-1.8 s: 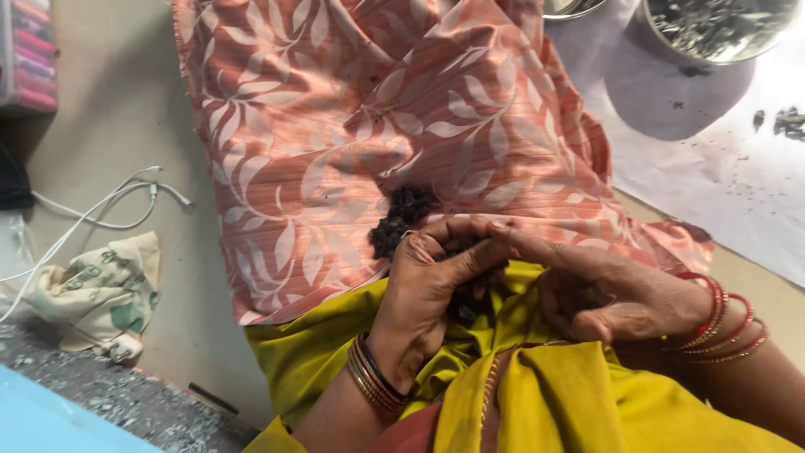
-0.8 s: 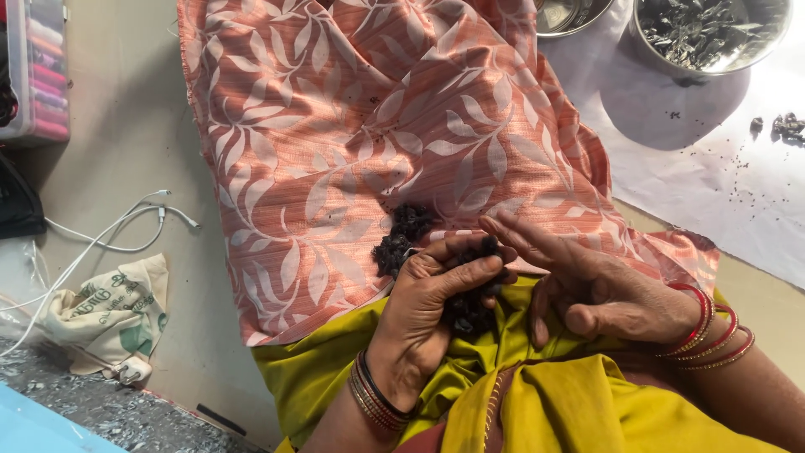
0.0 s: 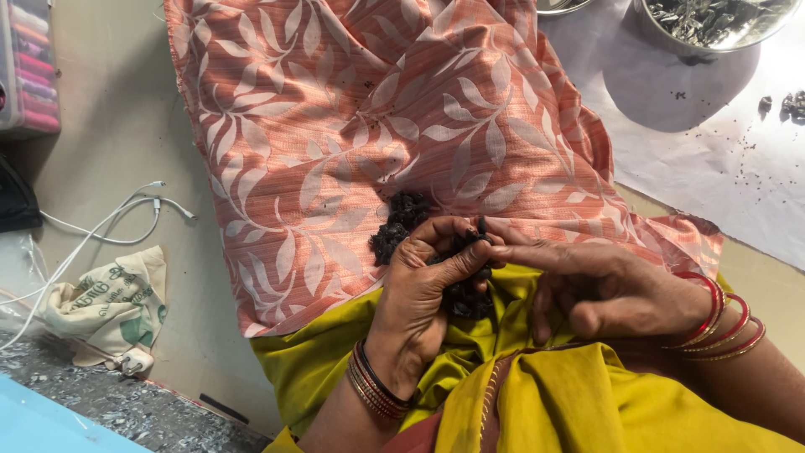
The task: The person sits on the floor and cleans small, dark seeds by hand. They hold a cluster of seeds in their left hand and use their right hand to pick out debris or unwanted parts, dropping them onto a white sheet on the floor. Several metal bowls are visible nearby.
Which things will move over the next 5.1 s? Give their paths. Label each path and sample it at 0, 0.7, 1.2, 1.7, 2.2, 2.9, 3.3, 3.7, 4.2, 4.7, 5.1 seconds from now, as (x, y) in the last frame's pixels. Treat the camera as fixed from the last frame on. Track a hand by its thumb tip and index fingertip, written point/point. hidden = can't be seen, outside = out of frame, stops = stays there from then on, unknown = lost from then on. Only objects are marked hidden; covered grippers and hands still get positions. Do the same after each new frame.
cluster of dark seeds: (453, 252) (445, 260) (451, 264) (447, 258) (459, 262) (461, 270) (459, 268) (457, 268) (464, 266) (455, 261) (459, 266)
left hand: (481, 249)/(475, 230) (488, 265)/(481, 251) (494, 267)/(487, 244) (488, 255)/(477, 241) (477, 247)/(477, 229) (511, 284)/(510, 271) (507, 275)/(496, 252) (505, 266)/(491, 250) (491, 250)/(489, 240) (493, 256)/(491, 246) (495, 258)/(496, 246)
right hand: (581, 330)/(500, 244) (686, 155)/(644, 169) (593, 262)/(548, 233) (721, 215)/(618, 278) (603, 295)/(499, 244) (724, 155)/(727, 172) (595, 236)/(550, 209) (583, 235)/(526, 235) (642, 295)/(501, 240) (600, 196)/(556, 227) (800, 169)/(787, 183)

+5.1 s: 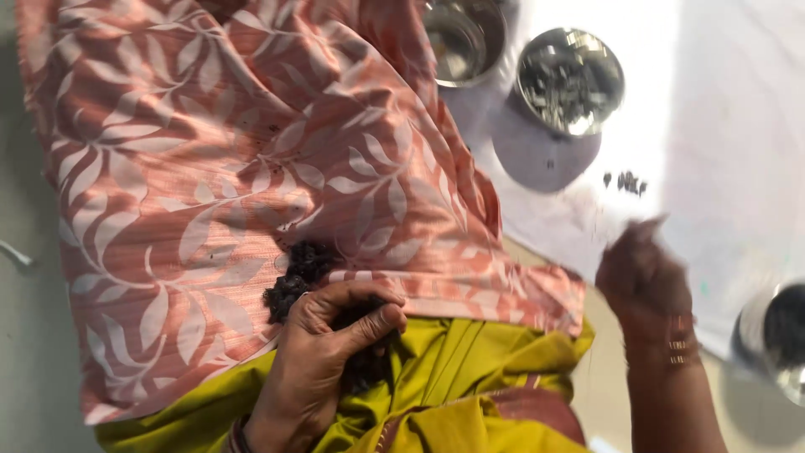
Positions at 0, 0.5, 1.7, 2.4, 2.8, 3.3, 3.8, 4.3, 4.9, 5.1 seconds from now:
cluster of dark seeds: (347, 317) (342, 303) (357, 306) (335, 298) (347, 296) (351, 300) (354, 314) (340, 310) (339, 316) (335, 298)
small dark seed: hidden (646, 174) (415, 288) (383, 284) (402, 293) (412, 298) (401, 301) (386, 281) (393, 289) (369, 272)
left hand: (383, 307)/(384, 294) (374, 299)/(374, 288) (414, 310)/(414, 296) (382, 284)/(380, 277) (395, 292)/(392, 278) (398, 300)/(393, 288) (401, 316)/(412, 292) (380, 300)/(381, 281) (386, 305)/(385, 285) (370, 290)/(370, 272)
right hand: (619, 218)/(612, 229) (650, 181)/(660, 161) (441, 283)/(434, 252) (432, 278)/(444, 280) (432, 277)/(442, 279) (425, 294)/(426, 299) (431, 263)/(449, 267) (450, 309)/(459, 311) (524, 296)/(429, 207) (447, 366)/(387, 270)

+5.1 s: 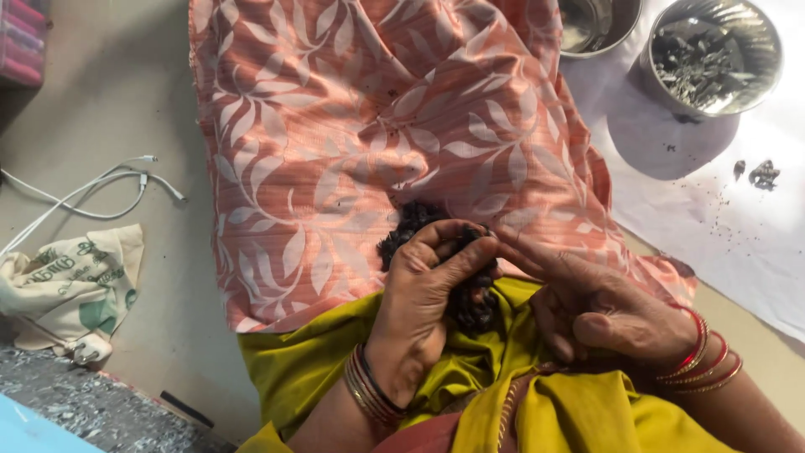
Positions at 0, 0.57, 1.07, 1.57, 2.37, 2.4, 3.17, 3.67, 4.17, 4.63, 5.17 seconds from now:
cluster of dark seeds: (453, 254) (448, 256) (451, 261) (450, 256) (450, 252) (448, 252) (446, 257) (453, 261) (456, 252) (466, 267) (440, 268)
left hand: (491, 250)/(489, 235) (491, 253)/(489, 239) (503, 260)/(489, 240) (500, 256)/(496, 241) (489, 251)/(486, 240) (488, 251)/(485, 240) (494, 254)/(487, 240) (501, 255)/(494, 237) (494, 247)/(493, 237) (508, 277)/(501, 271) (478, 280)/(471, 268)
right hand: (589, 327)/(503, 237) (708, 181)/(700, 182) (602, 227)/(566, 196) (587, 270)/(526, 247) (630, 202)/(554, 225) (647, 194)/(594, 212) (612, 277)/(563, 264) (705, 224)/(545, 195) (583, 233)/(539, 246) (718, 240)/(731, 209) (756, 208)/(769, 197)

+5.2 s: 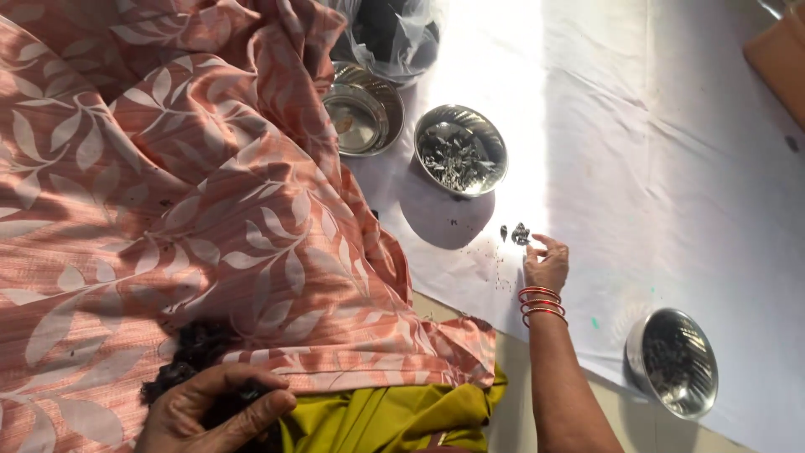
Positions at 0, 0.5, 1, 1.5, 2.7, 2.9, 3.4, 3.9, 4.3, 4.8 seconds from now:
cluster of dark seeds: (226, 403) (226, 390) (242, 395) (211, 411) (225, 396) (228, 394) (224, 384) (234, 393) (239, 398) (251, 410)
small dark seed: hidden (527, 226) (457, 269) (283, 375) (274, 375) (280, 370) (280, 353) (299, 370) (304, 384) (309, 395)
left hand: (278, 403)/(269, 389) (277, 386)/(276, 371) (299, 390)/(307, 374) (273, 404)/(279, 382) (270, 380)/(277, 368) (269, 379)/(278, 362) (267, 367)/(268, 354) (292, 379)/(287, 364) (290, 392)/(283, 376) (307, 409)/(319, 390)
right hand: (528, 247)/(534, 237) (521, 231)/(525, 228) (326, 372)/(318, 345) (297, 395)/(278, 344) (317, 367)/(316, 350) (324, 360)/(324, 344) (311, 386)/(321, 377) (319, 362)/(327, 355) (327, 383)/(326, 377) (321, 359)/(332, 359)

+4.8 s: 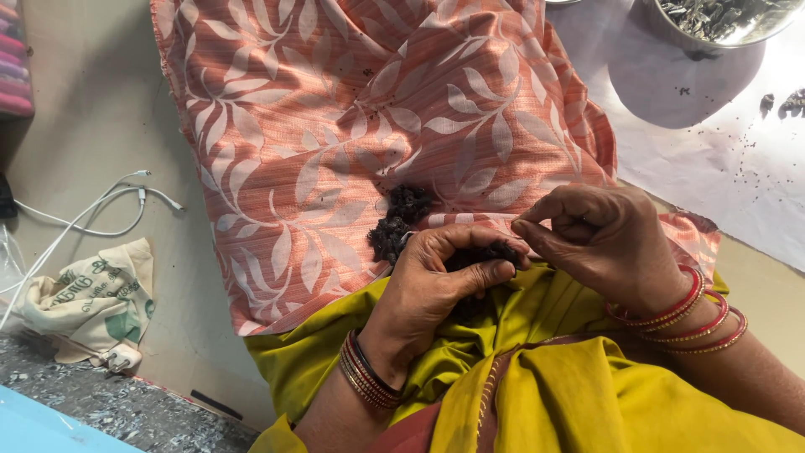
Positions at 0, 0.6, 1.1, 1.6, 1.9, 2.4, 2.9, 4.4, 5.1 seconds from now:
cluster of dark seeds: (460, 259) (450, 249) (446, 251) (440, 256) (444, 245) (441, 246) (435, 245) (442, 254) (446, 240)
small dark seed: (513, 257) (500, 231) (505, 234) (502, 242) (478, 218) hidden hidden hidden hidden
left hand: (511, 268)/(523, 254) (498, 247)/(497, 222) (492, 250)/(489, 235) (492, 252)/(487, 235) (474, 232)/(475, 214) (467, 234)/(472, 221) (482, 243)/(477, 229) (486, 243)/(483, 225) (471, 226)/(477, 218)
right hand: (520, 232)/(530, 234) (540, 212)/(554, 208) (579, 255)/(535, 240) (565, 302)/(514, 173) (559, 335)/(491, 230) (587, 230)/(511, 236) (771, 128)/(746, 142) (635, 275)/(515, 165) (639, 161)/(543, 197)

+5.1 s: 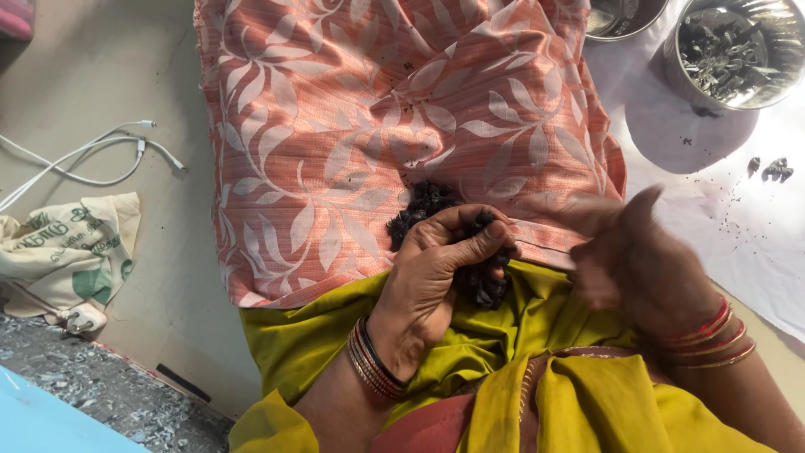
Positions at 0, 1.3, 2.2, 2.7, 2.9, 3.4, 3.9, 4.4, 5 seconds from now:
small dark seed: hidden (746, 192) (541, 237) (519, 232) (518, 229) (528, 255) (527, 248) (526, 249) (529, 230)
left hand: (496, 228)/(501, 223) (494, 232)/(494, 224) (533, 248)/(540, 230) (520, 244)/(521, 231) (520, 241)/(519, 227) (515, 252)/(514, 239) (513, 249)/(510, 234) (518, 251)/(516, 240) (521, 238)/(517, 228)
right hand: (659, 191)/(561, 213) (748, 191)/(755, 188) (555, 234)/(544, 221) (560, 238)/(540, 239) (569, 235)/(558, 239) (547, 243)/(545, 244) (546, 247)/(544, 250) (546, 236)/(556, 241) (556, 255)/(564, 261)

